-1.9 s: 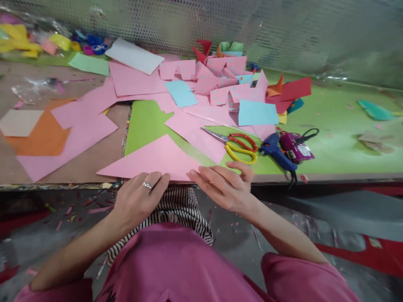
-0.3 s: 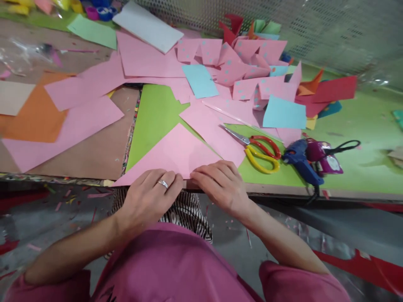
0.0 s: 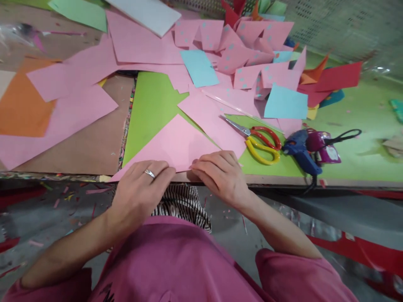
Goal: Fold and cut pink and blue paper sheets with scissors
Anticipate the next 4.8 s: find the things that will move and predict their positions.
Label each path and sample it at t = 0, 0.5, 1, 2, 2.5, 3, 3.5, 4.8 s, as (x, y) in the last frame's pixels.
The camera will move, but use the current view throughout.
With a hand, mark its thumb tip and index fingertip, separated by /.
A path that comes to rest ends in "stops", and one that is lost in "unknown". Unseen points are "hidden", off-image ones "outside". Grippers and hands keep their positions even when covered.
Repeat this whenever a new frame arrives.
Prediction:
pink triangular folded paper: (176, 148) (179, 134) (178, 133) (172, 130) (177, 131) (180, 131) (179, 131) (189, 139)
left hand: (169, 175)/(174, 170) (166, 153)/(158, 158) (160, 143)/(148, 147) (121, 134)/(122, 114) (185, 185)/(186, 145) (185, 188)/(190, 146) (186, 187)/(186, 147) (157, 182)/(141, 137)
right hand: (194, 168)/(191, 167) (188, 156)/(189, 157) (193, 149)/(197, 152) (190, 149)/(199, 151) (202, 150)/(209, 153) (223, 162)/(216, 148) (187, 175)/(188, 152) (199, 173)/(204, 157)

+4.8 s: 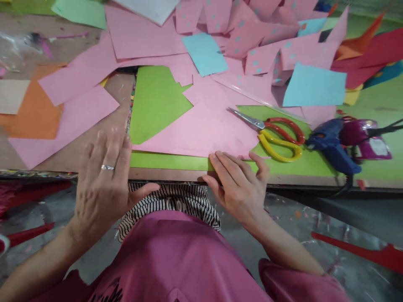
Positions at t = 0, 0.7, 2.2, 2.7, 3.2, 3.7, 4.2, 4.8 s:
pink triangular folded paper: (191, 136) (182, 135) (178, 134) (180, 144) (179, 153) (180, 143) (180, 141) (179, 139)
left hand: (159, 181)/(139, 136) (180, 184)/(187, 153) (182, 182)/(185, 152) (164, 183)/(172, 162) (160, 178)/(163, 172) (159, 166)/(161, 164) (164, 159)/(160, 159) (151, 148)/(138, 154)
right hand: (203, 171)/(208, 155) (241, 159)/(234, 150) (206, 174)/(202, 153) (192, 177)/(194, 165) (193, 177)/(194, 173) (195, 161)/(198, 163) (192, 156)/(195, 157) (192, 152)/(202, 153)

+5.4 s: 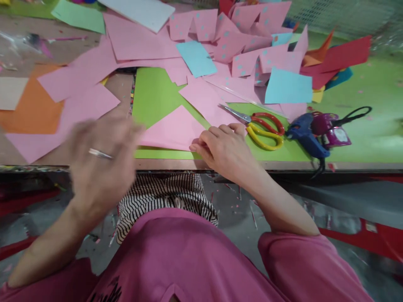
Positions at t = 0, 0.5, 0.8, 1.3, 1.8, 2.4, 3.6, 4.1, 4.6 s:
left hand: (138, 148)/(145, 125) (184, 179)/(187, 143) (182, 179)/(188, 143) (174, 163)/(184, 144) (174, 158)/(173, 157) (153, 141)/(143, 148) (187, 181)/(194, 145) (188, 183)/(196, 149) (186, 181)/(192, 144)
right hand: (194, 143)/(200, 144) (205, 145)/(207, 149) (206, 146)/(209, 151) (199, 150)/(200, 153) (200, 154)/(198, 157) (199, 150)/(204, 153) (219, 152)/(223, 156) (225, 159)/(215, 142) (211, 172)/(209, 150)

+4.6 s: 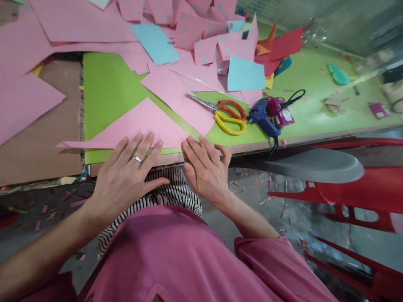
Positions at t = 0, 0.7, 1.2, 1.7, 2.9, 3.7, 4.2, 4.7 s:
pink triangular folded paper: (147, 126) (147, 128) (148, 126) (148, 132) (131, 149) (123, 123) (134, 131) (133, 130)
left hand: (163, 176)/(161, 137) (123, 178)/(95, 132) (153, 173)/(150, 141) (117, 179)/(92, 141) (114, 166)/(125, 158) (111, 123)/(100, 112) (115, 126)/(108, 112) (120, 128)/(106, 102)
right hand: (186, 162)/(181, 141) (181, 159)/(178, 138) (148, 171)/(146, 142) (186, 163)/(188, 143) (158, 146)/(149, 147) (143, 138)/(138, 126) (113, 106)/(116, 90) (114, 101)/(115, 94)

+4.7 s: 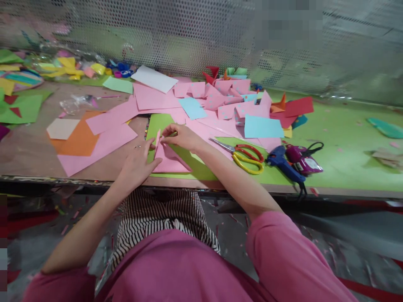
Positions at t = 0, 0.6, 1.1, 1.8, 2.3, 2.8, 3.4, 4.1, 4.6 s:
pink triangular folded paper: (167, 159) (170, 159) (180, 163) (182, 165) (189, 157) (189, 163) (187, 158) (187, 158) (161, 139)
left hand: (160, 157)/(156, 140) (166, 151)/(164, 141) (174, 154)/(172, 159) (177, 155)/(170, 163) (178, 173)/(174, 163) (181, 182)/(177, 183) (179, 176)/(169, 157) (176, 165)/(177, 167) (156, 150)/(156, 153)
right hand: (161, 140)/(163, 136) (165, 130)/(168, 123) (170, 142)/(173, 146) (172, 137)/(176, 151) (183, 122)/(183, 136) (179, 126)/(177, 140) (182, 125)/(185, 140) (184, 125)/(187, 140) (171, 154)/(177, 154)

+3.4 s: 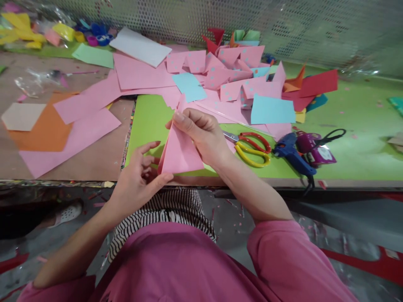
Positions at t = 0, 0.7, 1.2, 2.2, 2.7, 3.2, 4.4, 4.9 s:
pink triangular folded paper: (180, 153) (179, 153) (144, 129) (105, 124) (102, 131) (99, 128) (175, 143) (169, 142)
left hand: (170, 174)/(159, 150) (166, 161)/(168, 163) (140, 144)/(141, 147) (116, 142)/(112, 144) (110, 146)/(105, 146) (106, 139)/(102, 144) (159, 160)/(160, 158) (145, 159)/(149, 155)
right hand: (170, 110)/(176, 129) (173, 109)/(179, 130) (156, 152)/(167, 147) (153, 143)/(170, 147) (157, 145)/(167, 144) (164, 137)/(167, 138) (176, 114)/(189, 125) (172, 118)/(181, 121)

